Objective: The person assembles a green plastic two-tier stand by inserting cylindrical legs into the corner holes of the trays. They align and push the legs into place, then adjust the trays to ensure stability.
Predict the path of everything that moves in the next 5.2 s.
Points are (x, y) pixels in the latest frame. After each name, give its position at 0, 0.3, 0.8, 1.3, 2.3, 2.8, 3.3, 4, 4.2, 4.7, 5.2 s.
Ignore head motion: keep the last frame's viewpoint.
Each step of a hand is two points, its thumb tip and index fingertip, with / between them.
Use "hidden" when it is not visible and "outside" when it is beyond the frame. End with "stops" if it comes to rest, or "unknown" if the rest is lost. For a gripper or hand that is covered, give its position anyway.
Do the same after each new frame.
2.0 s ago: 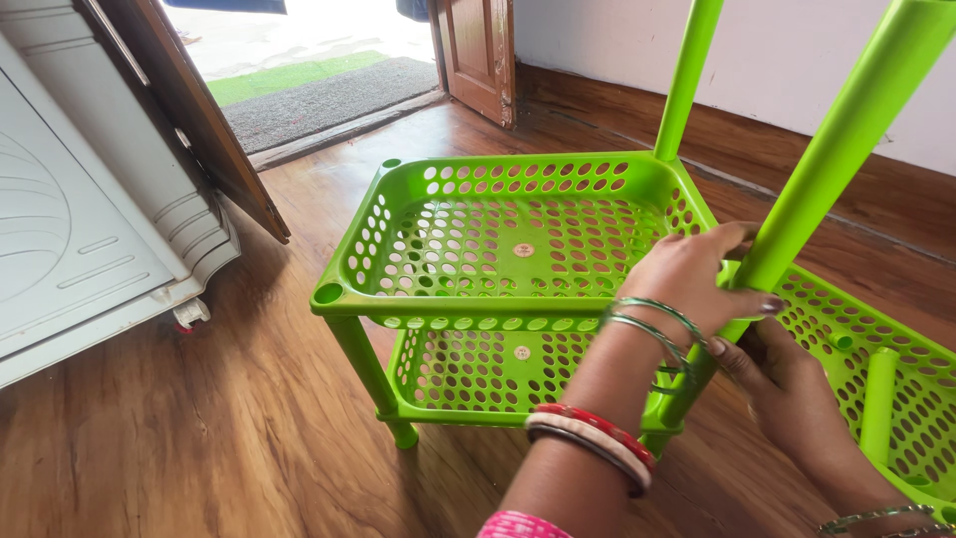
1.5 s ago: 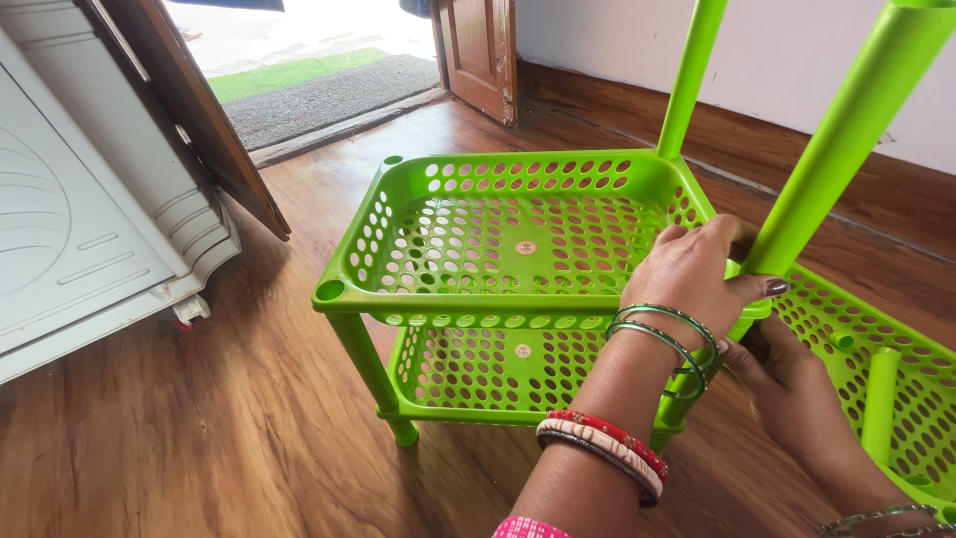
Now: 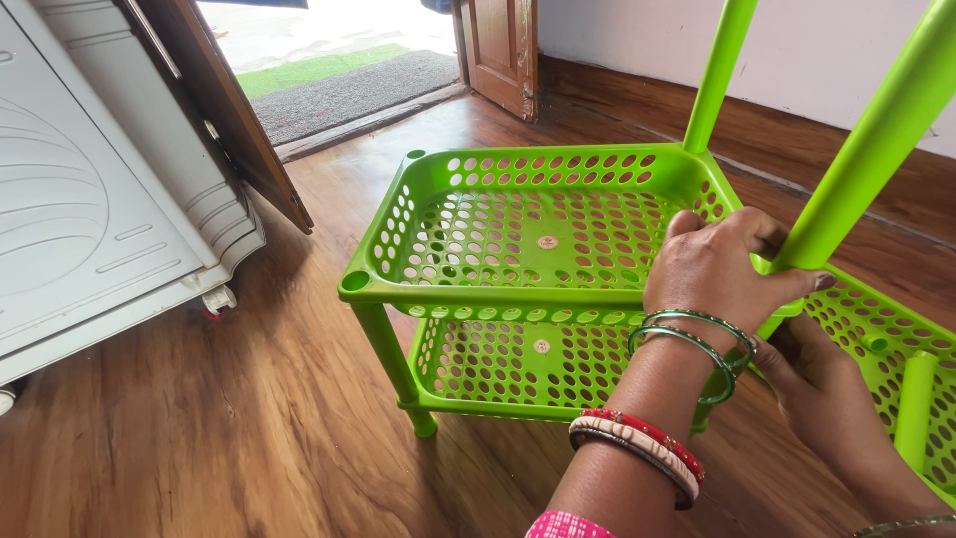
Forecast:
left hand: (830, 283)/(781, 244) (822, 284)/(797, 229) (825, 284)/(778, 237) (805, 260)/(808, 220) (821, 282)/(805, 231) (836, 284)/(789, 230) (811, 277)/(797, 233) (832, 284)/(787, 233) (813, 280)/(808, 218) (836, 287)/(788, 239) (825, 270)/(821, 224)
right hand: (757, 345)/(752, 332) (748, 344)/(747, 322) (753, 343)/(753, 333) (791, 321)/(784, 270) (787, 308)/(776, 276) stops

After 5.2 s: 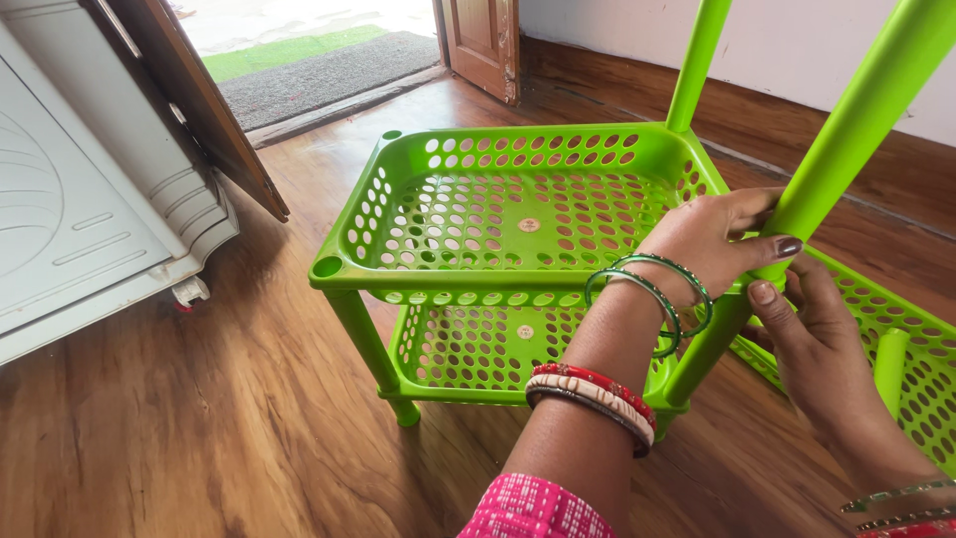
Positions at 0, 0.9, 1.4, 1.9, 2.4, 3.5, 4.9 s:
left hand: (801, 245)/(799, 199) (809, 238)/(804, 188) (804, 243)/(777, 210) (803, 248)/(773, 202) (821, 255)/(772, 212) (817, 259)/(765, 214) (687, 131)/(712, 141)
right hand: (760, 287)/(759, 249) (759, 287)/(761, 248) (756, 285)/(755, 254) (754, 286)/(752, 255) (755, 285)/(754, 256) (756, 285)/(760, 238) (779, 233)/(793, 211)

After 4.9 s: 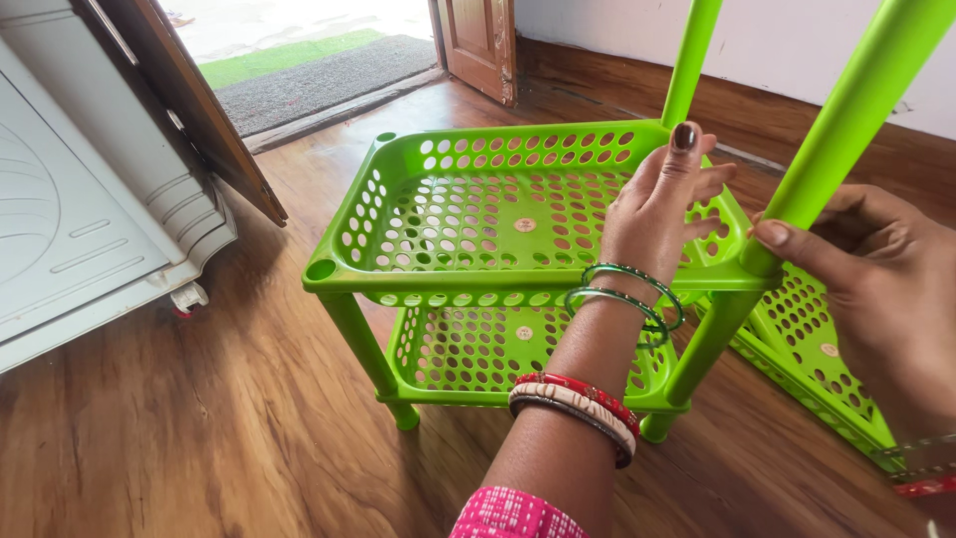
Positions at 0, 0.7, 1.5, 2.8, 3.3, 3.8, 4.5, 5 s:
left hand: (678, 130)/(704, 140) (723, 133)/(745, 191) (715, 132)/(737, 179) (724, 135)/(742, 180) (725, 137)/(745, 186) (723, 138)/(734, 187) (726, 141)/(745, 191) (724, 138)/(742, 187)
right hand: (772, 231)/(786, 209) (754, 233)/(799, 212) (764, 238)/(800, 187) (764, 242)/(802, 205) (792, 241)/(765, 213) (755, 254)/(762, 217) (783, 246)/(762, 209) (748, 257)/(798, 233)

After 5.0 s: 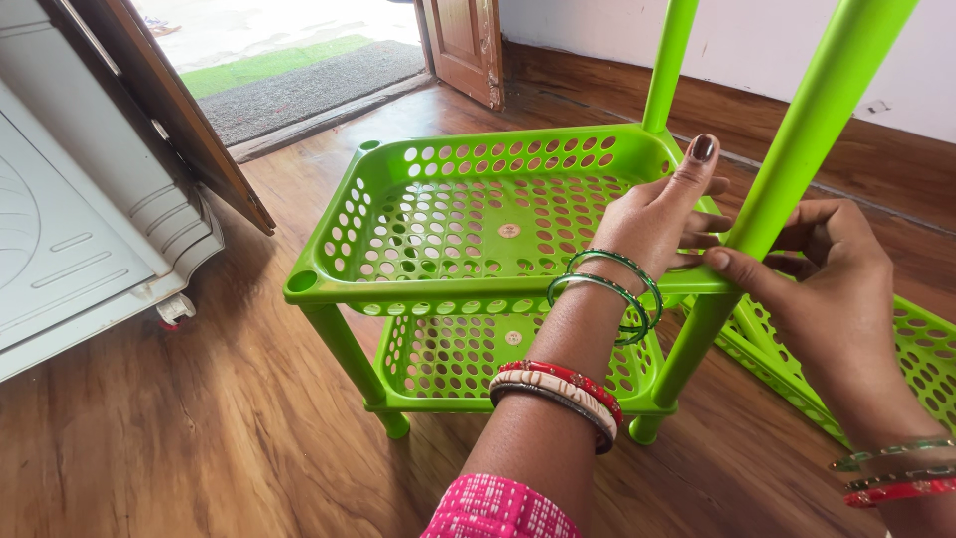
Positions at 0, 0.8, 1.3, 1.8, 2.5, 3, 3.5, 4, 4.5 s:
left hand: (699, 142)/(720, 189) (759, 208)/(726, 191) (755, 248)/(740, 204) (760, 241)/(755, 205) (769, 240)/(741, 199) (770, 224)/(747, 198) (771, 228)/(749, 198) (765, 229)/(746, 192) (770, 237)/(744, 196)
right hand: (727, 259)/(776, 235) (755, 249)/(752, 211) (762, 263)/(771, 218) (751, 259)/(758, 225) (730, 266)/(771, 224) (754, 264)/(737, 226) (739, 260)/(765, 224) (742, 272)/(746, 233) (742, 269)/(731, 224)

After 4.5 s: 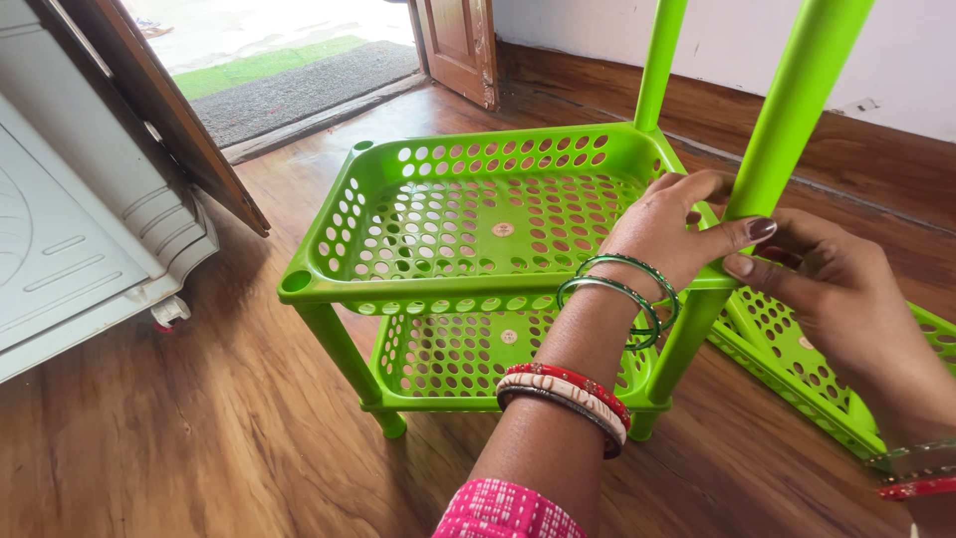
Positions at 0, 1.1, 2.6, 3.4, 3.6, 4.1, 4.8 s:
green cylindrical plastic leg: (786, 120) (768, 118) (760, 124) (952, 130) (950, 180) (870, 272) (822, 318)
left hand: (763, 234)/(737, 193) (764, 222)/(731, 191) (764, 201)/(728, 191) (930, 296)/(862, 216) outside/(852, 250) (948, 337)/(830, 298) (894, 341)/(822, 338)
right hand: (735, 266)/(724, 222) (718, 266)/(748, 212) (818, 207)/(775, 206) (879, 275)/(841, 248) (887, 289)/(858, 274) (908, 320)/(834, 317) (880, 361)/(839, 355)

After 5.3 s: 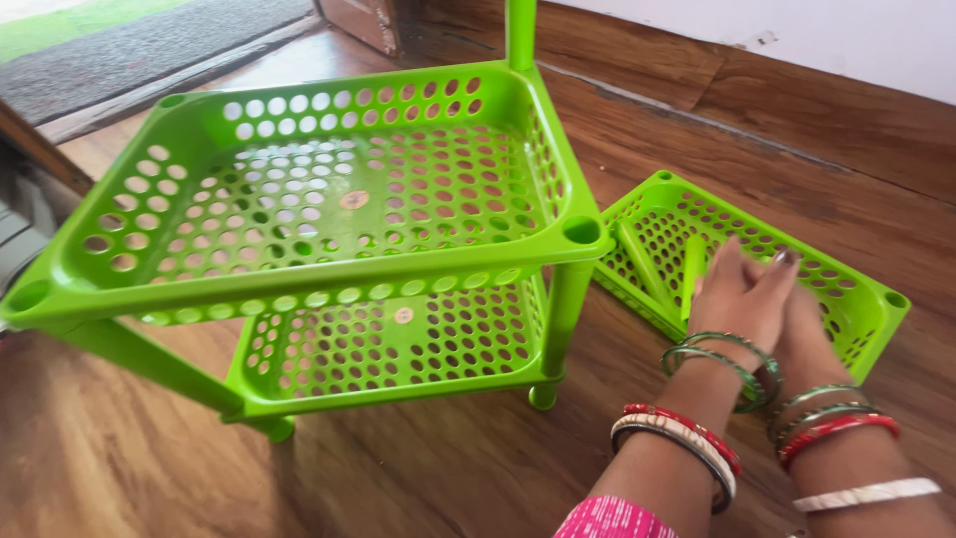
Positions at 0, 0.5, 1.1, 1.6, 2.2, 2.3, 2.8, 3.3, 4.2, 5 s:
green cylindrical plastic leg: (520, 31) (520, 31) (520, 31) (605, 12) (639, 16) (631, 17) (674, 63) (632, 60) (576, 87) (556, 67)
left hand: (790, 261)/(728, 241) (696, 211)/(693, 163) (623, 240)/(615, 218) (586, 285)/(575, 269) (460, 322)/(447, 220) (445, 330)/(447, 235) (474, 285)/(456, 245) (556, 263)/(537, 233) (549, 273)/(523, 245) (543, 269)/(509, 240)
right hand: (776, 257)/(725, 256) (683, 228)/(627, 222) (611, 305)/(606, 256) (580, 339)/(577, 311) (525, 276)/(523, 209) (512, 275)/(521, 220) (487, 287)/(480, 256) (541, 126)/(575, 101) (501, 149)/(527, 166) (489, 189)/(533, 188)

